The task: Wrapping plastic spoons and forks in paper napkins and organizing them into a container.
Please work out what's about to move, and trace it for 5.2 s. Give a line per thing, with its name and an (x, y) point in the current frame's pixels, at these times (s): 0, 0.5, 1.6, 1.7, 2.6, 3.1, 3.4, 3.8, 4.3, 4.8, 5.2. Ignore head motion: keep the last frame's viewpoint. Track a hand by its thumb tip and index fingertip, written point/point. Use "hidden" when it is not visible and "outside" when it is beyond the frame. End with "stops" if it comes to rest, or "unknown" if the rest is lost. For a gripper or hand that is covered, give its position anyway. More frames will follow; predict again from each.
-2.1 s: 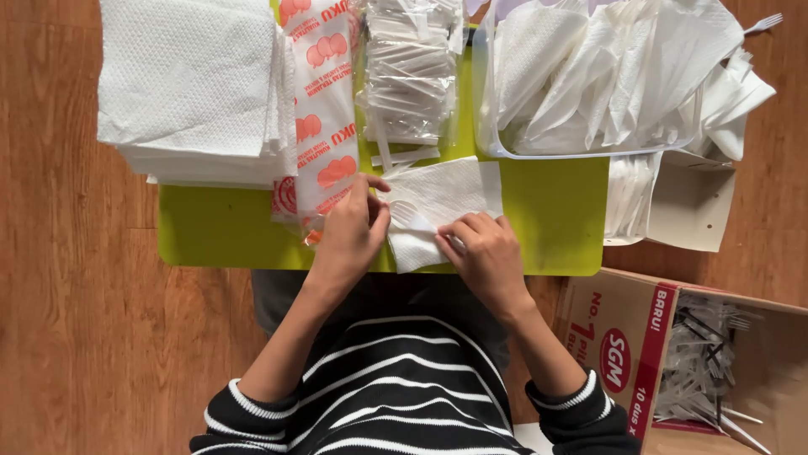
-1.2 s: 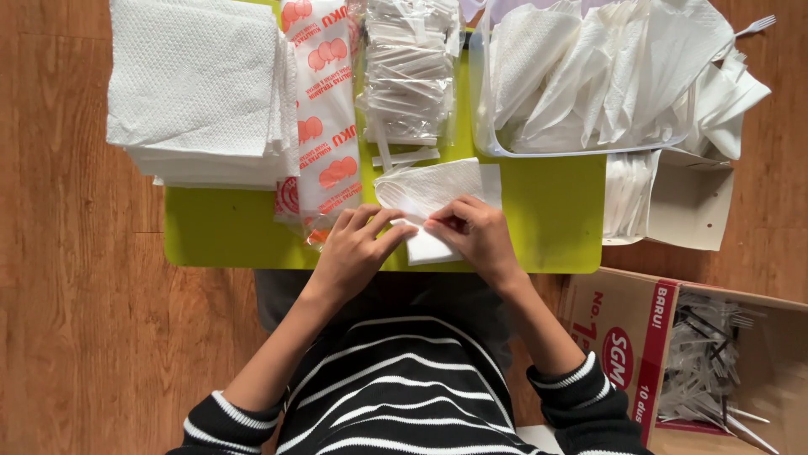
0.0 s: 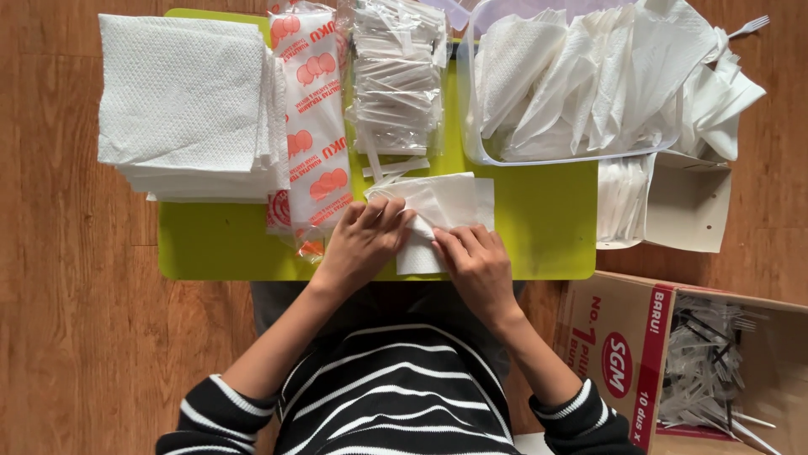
white napkin with plastic spoon and fork: (432, 207) (438, 207) (447, 191) (449, 190) (440, 199) (485, 205) (522, 200) (628, 51) (489, 77) (504, 53) (504, 53)
left hand: (397, 222)/(403, 221) (417, 206)/(408, 204) (425, 180)/(420, 186) (425, 176)/(421, 186) (461, 224)/(464, 197) (469, 235)/(461, 215) (490, 234)/(495, 211) (489, 155)/(507, 122) (453, 159)/(471, 140) (500, 144)/(491, 111) (482, 137)/(491, 93)
right hand: (434, 241)/(436, 235) (446, 236)/(448, 228) (460, 207)/(464, 205) (460, 206)/(464, 197) (449, 230)/(453, 225) (461, 242)/(464, 221) (488, 229)/(493, 210) (605, 71)/(614, 96) (484, 83)/(498, 75) (684, 25)/(677, 16) (658, 91)/(688, 79)

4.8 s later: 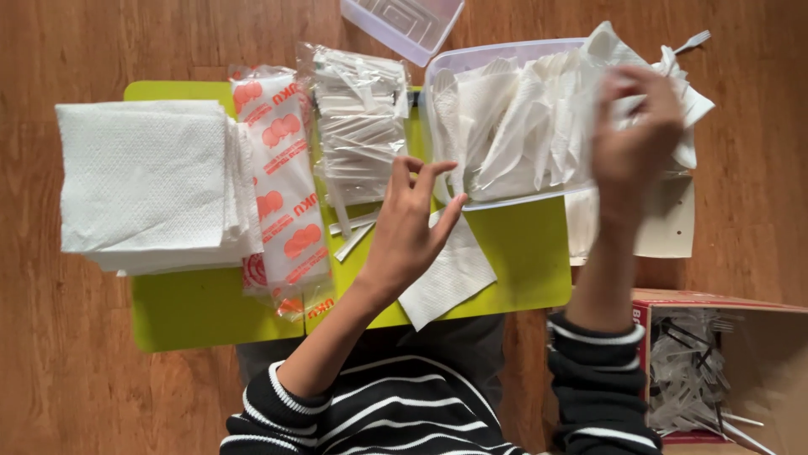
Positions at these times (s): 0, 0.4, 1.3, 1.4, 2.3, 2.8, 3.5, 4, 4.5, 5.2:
white napkin with plastic spoon and fork: (509, 126) (509, 126) (509, 126) (509, 126) (523, 130) (535, 111) (536, 112) (543, 99) (555, 108) (531, 104)
left hand: (463, 197)/(451, 165) (448, 186)/(452, 145) (439, 180)/(448, 140) (439, 180)/(448, 140) (517, 125)/(498, 130) (511, 119)/(507, 113) (529, 129)/(507, 124) (535, 119)/(520, 114) (544, 128)/(534, 125) (533, 114)/(523, 105)
right hand: (620, 79)/(612, 71) (608, 130)/(635, 115) (598, 116)/(593, 107) (572, 115)/(582, 111) (573, 163)/(562, 160) (526, 119)/(553, 107) (542, 133)/(564, 107) (551, 122)/(588, 98) (562, 117)/(584, 89) (537, 118)/(541, 119)

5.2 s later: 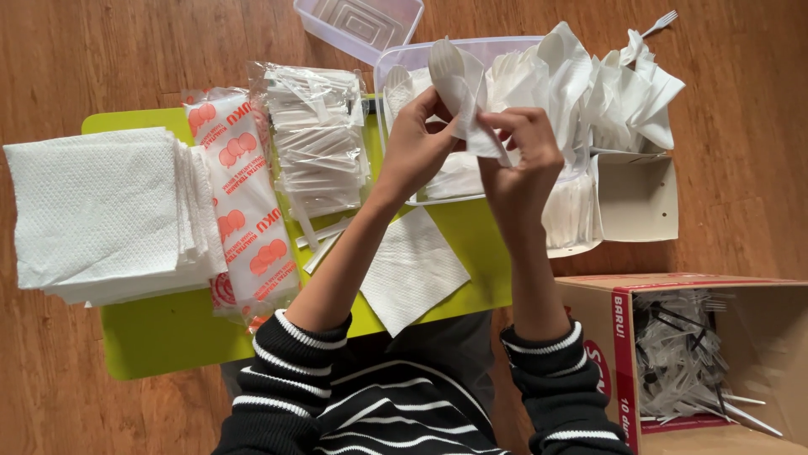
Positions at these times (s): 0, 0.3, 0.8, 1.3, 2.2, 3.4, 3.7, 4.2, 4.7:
white paper napkin: (410, 269) (410, 269) (410, 269) (410, 269) (410, 269) (399, 266) (396, 259) (389, 255) (389, 255)
white napkin with plastic spoon and fork: (470, 104) (487, 111) (476, 116) (490, 92) (479, 131) (481, 128) (481, 128) hidden hidden
left hand: (478, 113)/(469, 104) (484, 119)/(480, 107) (479, 133)/(471, 90) (500, 107)/(487, 51) (411, 174)/(407, 144) (405, 300)/(392, 255) (387, 290)/(382, 244) (432, 310)/(421, 253) (607, 386)/(611, 379)
right hand: (478, 117)/(482, 117) (506, 107)/(506, 115) (491, 116)/(514, 116) (487, 123)/(492, 97) (474, 125)/(483, 117) (442, 266)/(454, 248) (429, 270)/(442, 262) (513, 282)/(520, 276) (733, 416)/(730, 416)

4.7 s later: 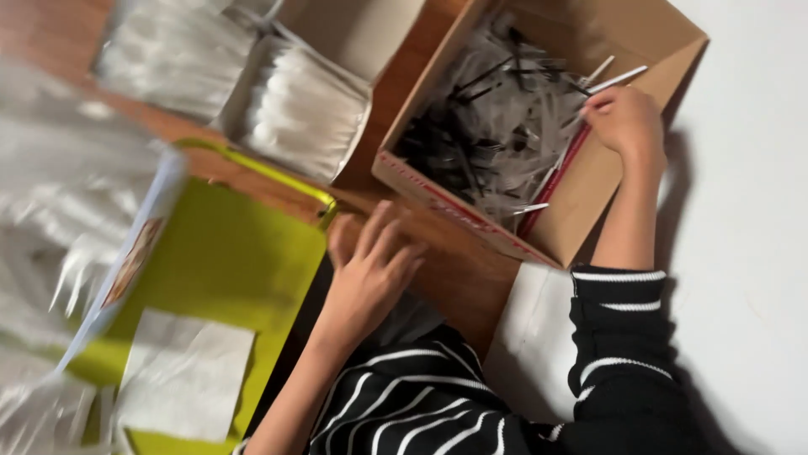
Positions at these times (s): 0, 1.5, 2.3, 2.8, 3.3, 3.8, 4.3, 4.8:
white plastic fork: hidden (500, 114) (465, 64) (467, 66) (416, 64) (278, 238) (143, 428) (127, 433)
white plastic spoon: hidden hidden hidden (469, 148) (514, 90) (256, 206) (107, 432) (111, 437)
left hand: (419, 265)/(422, 251) (515, 121)/(523, 105) (468, 65)/(472, 82) (466, 66)/(477, 78) (413, 59)/(426, 41) (280, 246)/(267, 227) (133, 454)/(79, 440) (135, 439)/(141, 417)
right hand: (585, 109)/(585, 111) (507, 135)/(519, 136) (464, 190)/(473, 194) (492, 148)/(489, 149) (531, 132)/(530, 135) (315, 255)/(305, 251) (194, 419)/(184, 421) (165, 439)/(146, 446)

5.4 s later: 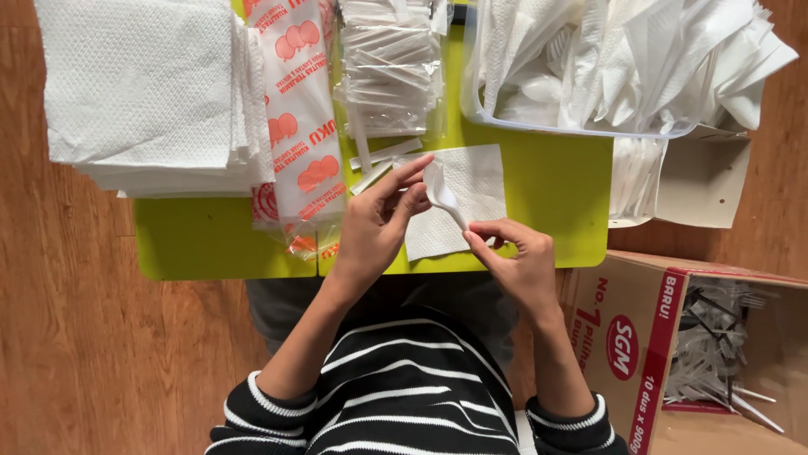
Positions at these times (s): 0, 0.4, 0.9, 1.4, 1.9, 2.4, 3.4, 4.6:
white paper napkin: (457, 202) (457, 202) (457, 202) (448, 200) (448, 196) (449, 196) (456, 181) (455, 182)
left hand: (422, 187)/(428, 154) (415, 182)/(412, 158) (412, 245)/(419, 225) (401, 241)/(417, 230) (410, 226)/(415, 224) (408, 207)/(419, 209) (430, 178)/(427, 178) (435, 207)/(433, 205)
right hand: (464, 236)/(464, 228) (470, 221)/(468, 215) (495, 211)/(494, 190) (469, 217)/(473, 216) (463, 220)/(469, 219) (469, 220)/(469, 219) (476, 218)/(481, 203) (474, 223)/(468, 208)

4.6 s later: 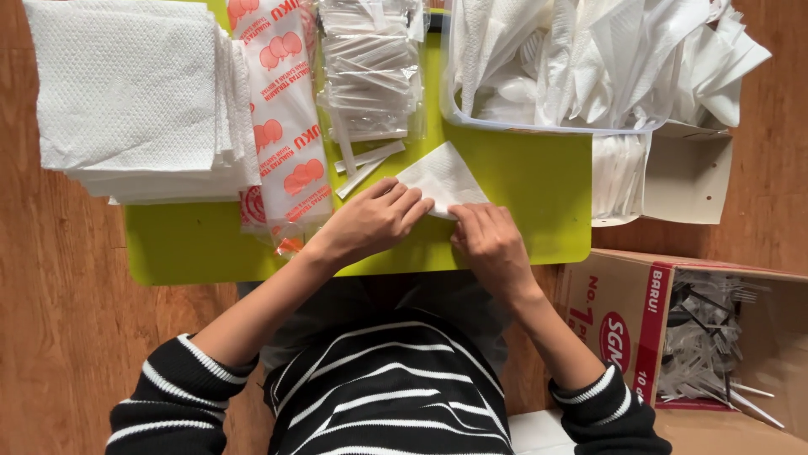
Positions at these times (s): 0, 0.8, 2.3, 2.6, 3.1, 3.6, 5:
white paper napkin: (441, 183) (440, 180) (418, 211) (418, 217) (430, 217) (469, 229) (540, 127)
left hand: (420, 205)/(418, 204) (412, 199)/(407, 205) (411, 236)/(398, 226) (411, 213)/(393, 207) (421, 209)/(400, 190) (461, 213)/(465, 214) (485, 176)/(464, 118)
right hand: (461, 222)/(453, 207) (462, 214)/(464, 213) (424, 246)/(423, 225) (441, 238)/(454, 215) (430, 225)/(447, 206) (458, 253)/(468, 227) (533, 149)/(536, 158)

